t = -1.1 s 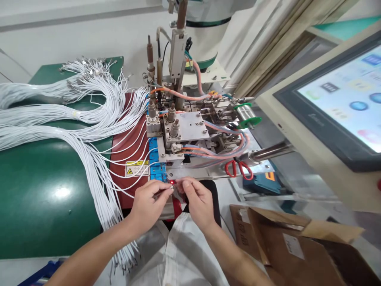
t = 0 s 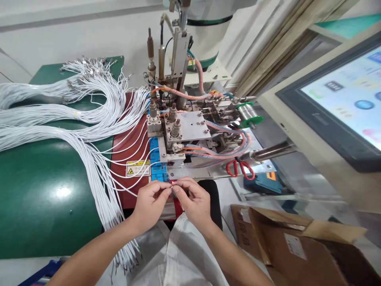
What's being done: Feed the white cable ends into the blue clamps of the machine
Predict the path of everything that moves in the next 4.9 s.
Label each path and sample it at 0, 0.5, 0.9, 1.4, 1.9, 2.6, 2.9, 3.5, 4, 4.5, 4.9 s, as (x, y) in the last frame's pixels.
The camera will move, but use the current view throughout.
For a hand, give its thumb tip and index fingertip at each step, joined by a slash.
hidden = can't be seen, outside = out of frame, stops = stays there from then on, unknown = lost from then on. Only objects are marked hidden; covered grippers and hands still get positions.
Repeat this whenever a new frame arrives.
white cable: (133, 194) (133, 193) (131, 197) (131, 196) (133, 189) (131, 188) (131, 188) (134, 184) stops
white cable: hidden hidden hidden hidden hidden hidden hidden hidden hidden (157, 229) (145, 202)
left hand: (170, 189)/(173, 190) (169, 187)/(170, 190) (167, 189)/(169, 191) (168, 189)/(170, 177) (157, 184)/(161, 182) (154, 179)/(157, 182) (154, 180)/(157, 182) (155, 210)/(157, 213) (151, 225)/(146, 230) (158, 227)/(154, 234) (168, 199)/(174, 200)
right hand: (175, 186)/(174, 188) (175, 186)/(171, 188) (176, 184)/(174, 192) (174, 183)/(174, 188) (174, 178)/(172, 182) (173, 175)/(172, 181) (171, 172)/(173, 183) (193, 171)/(187, 182) (192, 177)/(188, 191) (189, 178)/(185, 192) (188, 193)/(177, 192)

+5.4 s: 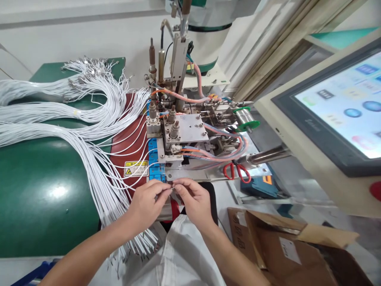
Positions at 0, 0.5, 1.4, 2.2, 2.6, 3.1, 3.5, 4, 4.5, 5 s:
white cable: (132, 190) (131, 188) (131, 189) (131, 189) (131, 188) (131, 188) (130, 186) (133, 178) stops
white cable: hidden hidden hidden hidden hidden hidden hidden (130, 211) (140, 199) (137, 196)
left hand: (169, 190)/(172, 190) (165, 186)/(170, 187) (163, 187)/(165, 191) (159, 184)/(164, 179) (151, 182)/(157, 182) (149, 180)/(156, 182) (150, 184)/(155, 185) (131, 220)/(134, 232) (155, 200)/(157, 202) (149, 191)/(158, 188)
right hand: (177, 185)/(174, 184) (172, 187)/(170, 187) (172, 183)/(170, 188) (172, 180)/(171, 184) (171, 179)/(170, 183) (170, 174)/(170, 183) (169, 173)/(173, 184) (188, 172)/(184, 184) (193, 183)/(183, 192) (171, 231)/(170, 228)

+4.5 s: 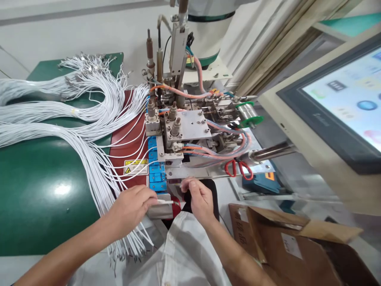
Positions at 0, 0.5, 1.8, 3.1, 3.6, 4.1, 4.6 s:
white cable: (140, 199) (137, 195) (130, 187) (131, 184) stops
left hand: (155, 199)/(157, 201) (149, 190)/(157, 187) (163, 191)/(166, 197) (159, 184)/(162, 182) (153, 183)/(161, 181) (150, 178)/(156, 179) (149, 183)/(162, 177)
right hand: (193, 182)/(183, 190) (171, 231)/(169, 228) (168, 189)/(167, 194) (168, 181)/(167, 186) (173, 178)/(172, 182) (171, 177)/(169, 181) (171, 174)/(169, 178)

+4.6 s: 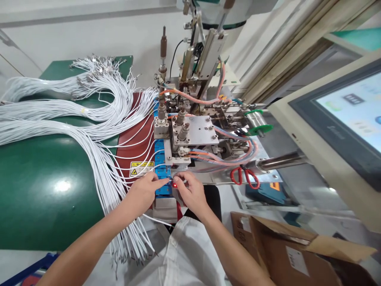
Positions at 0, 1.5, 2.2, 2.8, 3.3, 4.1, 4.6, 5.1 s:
white cable: (136, 184) (150, 177) (146, 179) stops
left hand: (154, 185)/(167, 180) (154, 183)/(159, 177) (164, 196)/(170, 192) (172, 191)/(176, 185) (171, 191)/(175, 193) (170, 190)/(169, 191) (170, 191)/(169, 192) (169, 195)/(168, 200)
right hand: (177, 178)/(175, 181) (191, 171)/(186, 181) (202, 190)/(189, 188) (181, 193)/(176, 194) (178, 190)/(175, 193) (177, 187)/(173, 190) (176, 187)/(173, 191) (175, 191)/(173, 195)

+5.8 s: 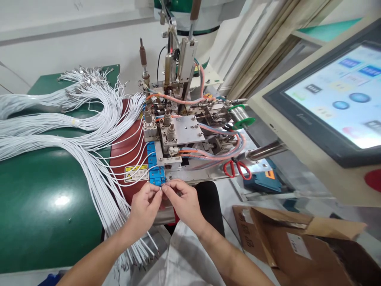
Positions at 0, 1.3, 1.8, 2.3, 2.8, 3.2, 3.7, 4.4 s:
white cable: (131, 206) (132, 194) (132, 193) (131, 194) (134, 189) stops
white cable: hidden hidden hidden hidden (134, 213) (137, 199) (132, 201) (131, 200)
left hand: (161, 191)/(159, 194) (151, 187)/(157, 186) (150, 184)/(156, 185) (151, 185)/(156, 186) (144, 225)/(143, 224) (161, 198)/(164, 196) (165, 202)/(173, 189) (166, 193)/(169, 195)
right hand: (165, 186)/(163, 191) (172, 182)/(170, 187) (171, 180)/(171, 185) (169, 175)/(173, 187) (193, 172)/(187, 183) (188, 192)/(179, 191) (177, 189)/(173, 193) (174, 189)/(173, 194)

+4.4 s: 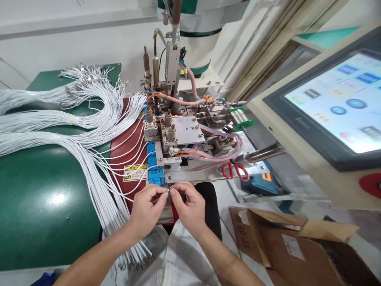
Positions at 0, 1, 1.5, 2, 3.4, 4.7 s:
white cable: (130, 199) (130, 200) (130, 199) (134, 201) (137, 184) (135, 186)
left hand: (166, 193)/(168, 195) (164, 196)/(165, 201) (164, 193)/(165, 182) (158, 193)/(161, 179) (142, 194)/(153, 184) (166, 195)/(171, 187)
right hand: (174, 189)/(172, 194) (172, 190)/(171, 196) (171, 187)/(169, 190) (173, 183)/(172, 188) (181, 172)/(177, 182) (182, 188)/(176, 187)

